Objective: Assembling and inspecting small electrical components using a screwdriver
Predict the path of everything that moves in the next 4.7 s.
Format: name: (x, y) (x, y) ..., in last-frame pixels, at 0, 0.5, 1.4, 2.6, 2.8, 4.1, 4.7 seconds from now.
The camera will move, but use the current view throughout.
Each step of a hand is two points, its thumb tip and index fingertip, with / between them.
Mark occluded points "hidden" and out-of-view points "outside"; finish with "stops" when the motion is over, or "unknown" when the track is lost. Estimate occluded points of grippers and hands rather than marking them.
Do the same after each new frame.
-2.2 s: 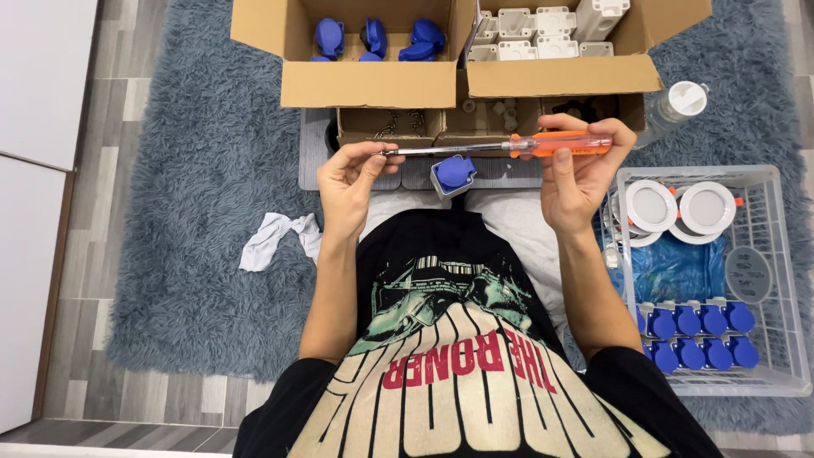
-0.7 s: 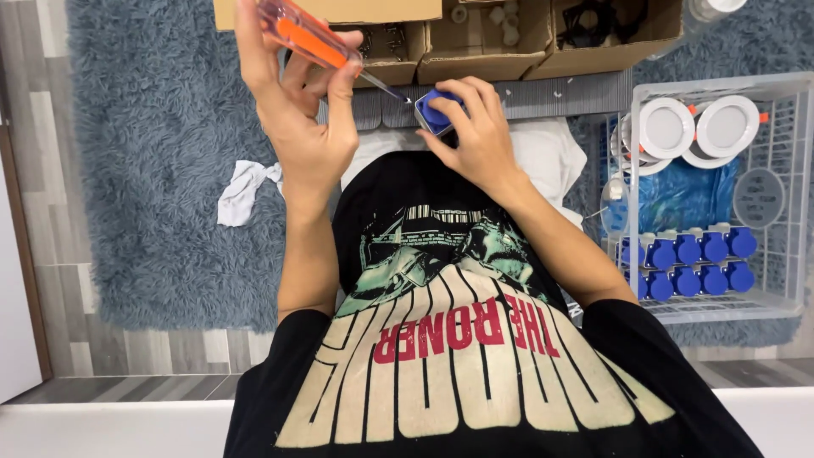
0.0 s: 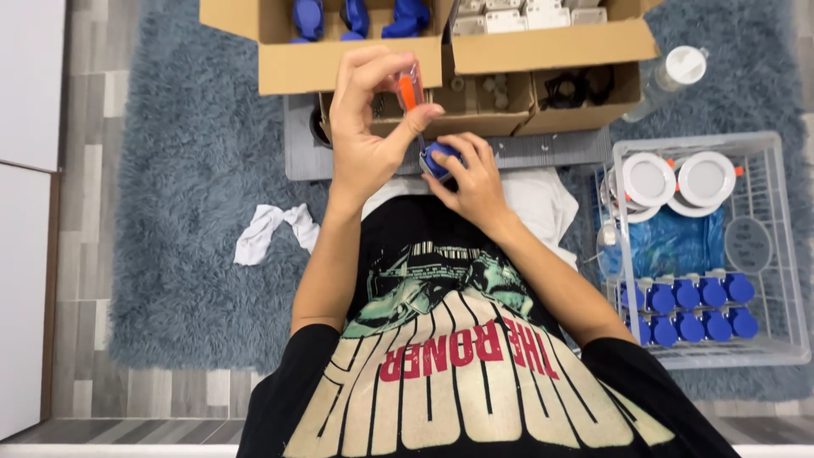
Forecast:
left hand: (443, 111)/(411, 59) (405, 93)/(415, 53) (424, 93)/(412, 45) (426, 104)/(426, 60) (439, 105)/(426, 60) (441, 106)/(423, 60) (437, 102)/(427, 52)

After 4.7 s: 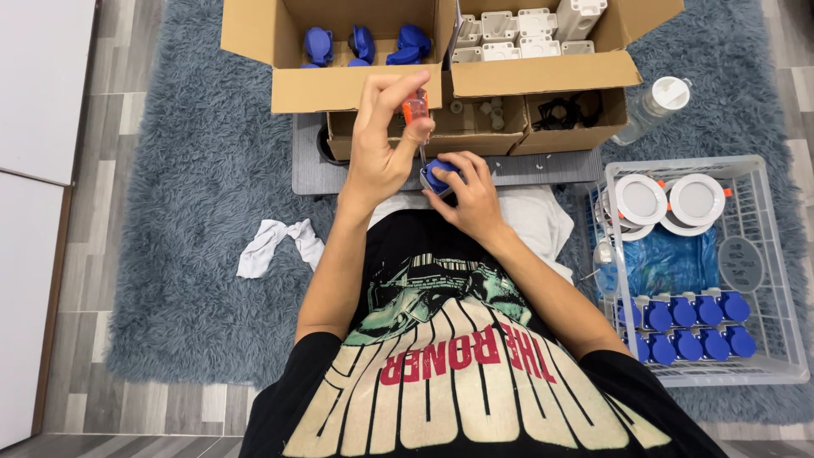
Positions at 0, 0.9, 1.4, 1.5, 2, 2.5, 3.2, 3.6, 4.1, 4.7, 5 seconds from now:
left hand: (437, 120)/(428, 76) (426, 115)/(430, 79) (436, 126)/(434, 84) (442, 127)/(430, 83) (440, 126)/(430, 81) (436, 127)/(429, 83) (413, 116)/(424, 83) (418, 121)/(426, 85) (416, 124)/(423, 89) (421, 130)/(418, 89) (433, 140)/(418, 92)

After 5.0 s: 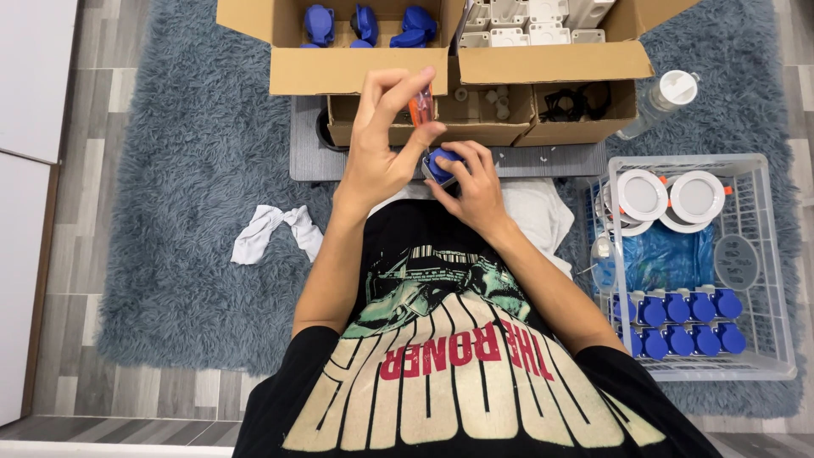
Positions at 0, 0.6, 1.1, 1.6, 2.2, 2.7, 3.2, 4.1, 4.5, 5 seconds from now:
orange-handled screwdriver: (422, 112) (410, 109) (308, 98) (325, 93) (291, 113) (326, 144) (351, 157) (350, 154) (349, 149) (328, 143)
small metal screw: hidden hidden hidden hidden (394, 103) (462, 159) (452, 178) (458, 177) (451, 183) (422, 172)
left hand: (444, 127)/(431, 74) (418, 124)/(398, 62) (331, 102)/(267, 78) (341, 98)/(299, 78) (307, 106)/(210, 99) (339, 146)/(228, 115) (370, 170)/(271, 121) (370, 166)/(267, 117) (365, 157)/(264, 110) (344, 146)/(248, 105)
right hand: (430, 180)/(439, 160) (431, 180)/(441, 161) (433, 179)/(441, 162) (432, 179)/(440, 161) (432, 178)/(439, 160) (449, 181)/(459, 147) (453, 183)/(449, 168) (460, 181)/(465, 175) (442, 196)/(455, 161) (437, 189)/(433, 157)

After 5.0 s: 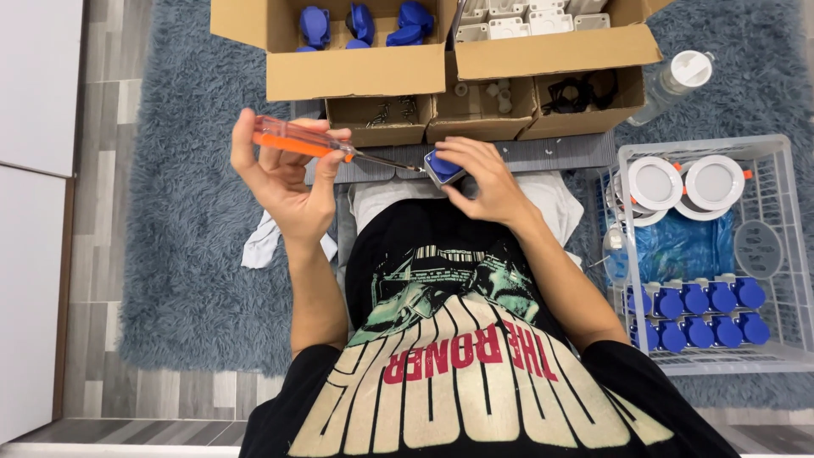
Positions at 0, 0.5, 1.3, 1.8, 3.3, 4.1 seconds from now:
orange-handled screwdriver: (324, 145) (349, 135) (408, 125) (413, 128) (426, 139) (420, 139)
left hand: (341, 147)/(242, 112) (371, 141)/(295, 97) (428, 141)/(393, 91) (442, 146)/(413, 93) (434, 154)/(435, 102) (409, 136)/(433, 98)

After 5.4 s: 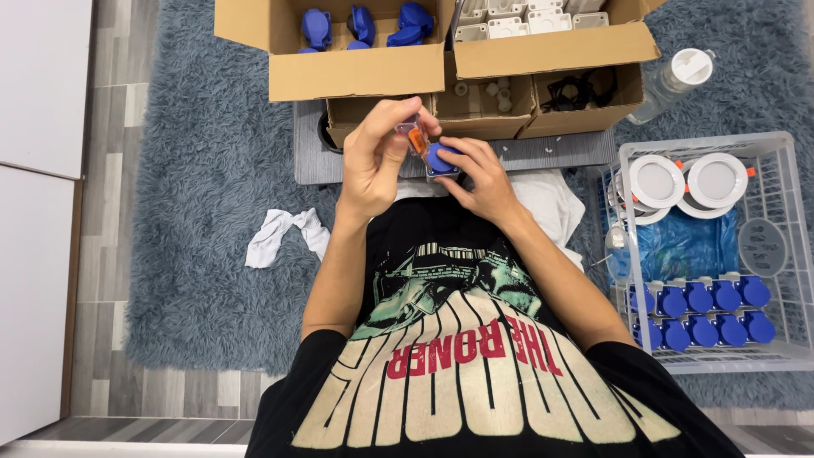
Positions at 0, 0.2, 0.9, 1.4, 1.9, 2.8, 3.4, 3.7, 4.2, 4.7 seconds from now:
orange-handled screwdriver: (416, 137) (416, 138) (415, 137) (418, 138) (421, 138) (418, 135) (425, 146) (425, 137) (382, 184) (505, 246)
blue-capped socket box: (441, 160) (441, 160) (441, 159) (442, 161) (443, 160) (442, 160) (443, 161) (444, 162) (459, 149) (440, 154)
left hand: (408, 138)/(424, 100) (434, 156)/(423, 107) (410, 139)/(427, 103) (412, 140)/(428, 104) (414, 140)/(431, 102) (421, 148)/(429, 103) (426, 152)/(439, 125) (426, 154)/(433, 110) (384, 211)/(345, 166) (479, 251)/(531, 232)
right hand: (435, 175)/(435, 150) (435, 175)/(435, 151) (435, 175)/(435, 151) (435, 175)/(436, 151) (435, 174)/(435, 151) (435, 175)/(436, 151) (436, 175)/(437, 152) (435, 178)/(436, 153) (438, 175)/(438, 145) (688, 77)/(756, 47)

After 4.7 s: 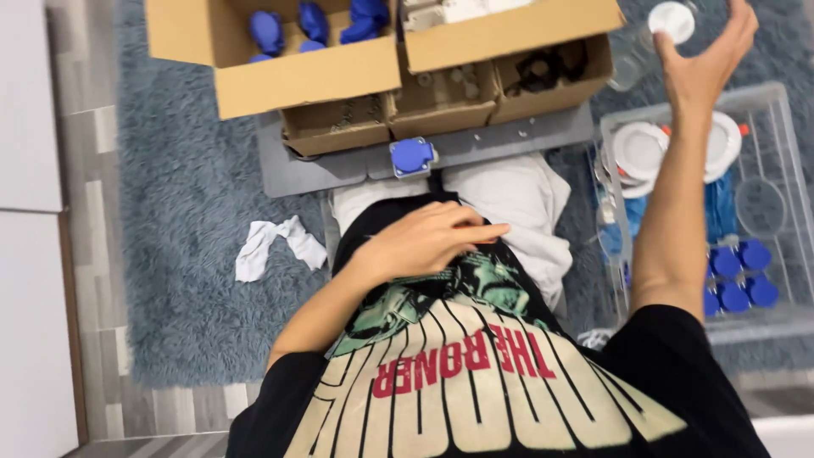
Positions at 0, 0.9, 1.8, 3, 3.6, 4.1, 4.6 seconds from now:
orange-handled screwdriver: (481, 239) (451, 228) (457, 232) hidden hidden (362, 207) (356, 224)
clear water jug with white lid: (649, 46) (636, 50) hidden (655, 279) hidden hidden (595, 445)
left hand: (457, 246)/(505, 222) (462, 236)/(481, 216) (464, 248)/(475, 220) (447, 226)/(448, 210) (440, 216)/(445, 199) (440, 218)/(443, 197) (434, 219)/(438, 203)
right hand: (661, 34)/outside (630, 44)/(683, 7) (584, 132)/outside (616, 160)/(755, 148) (646, 189)/outside (654, 226)/outside outside

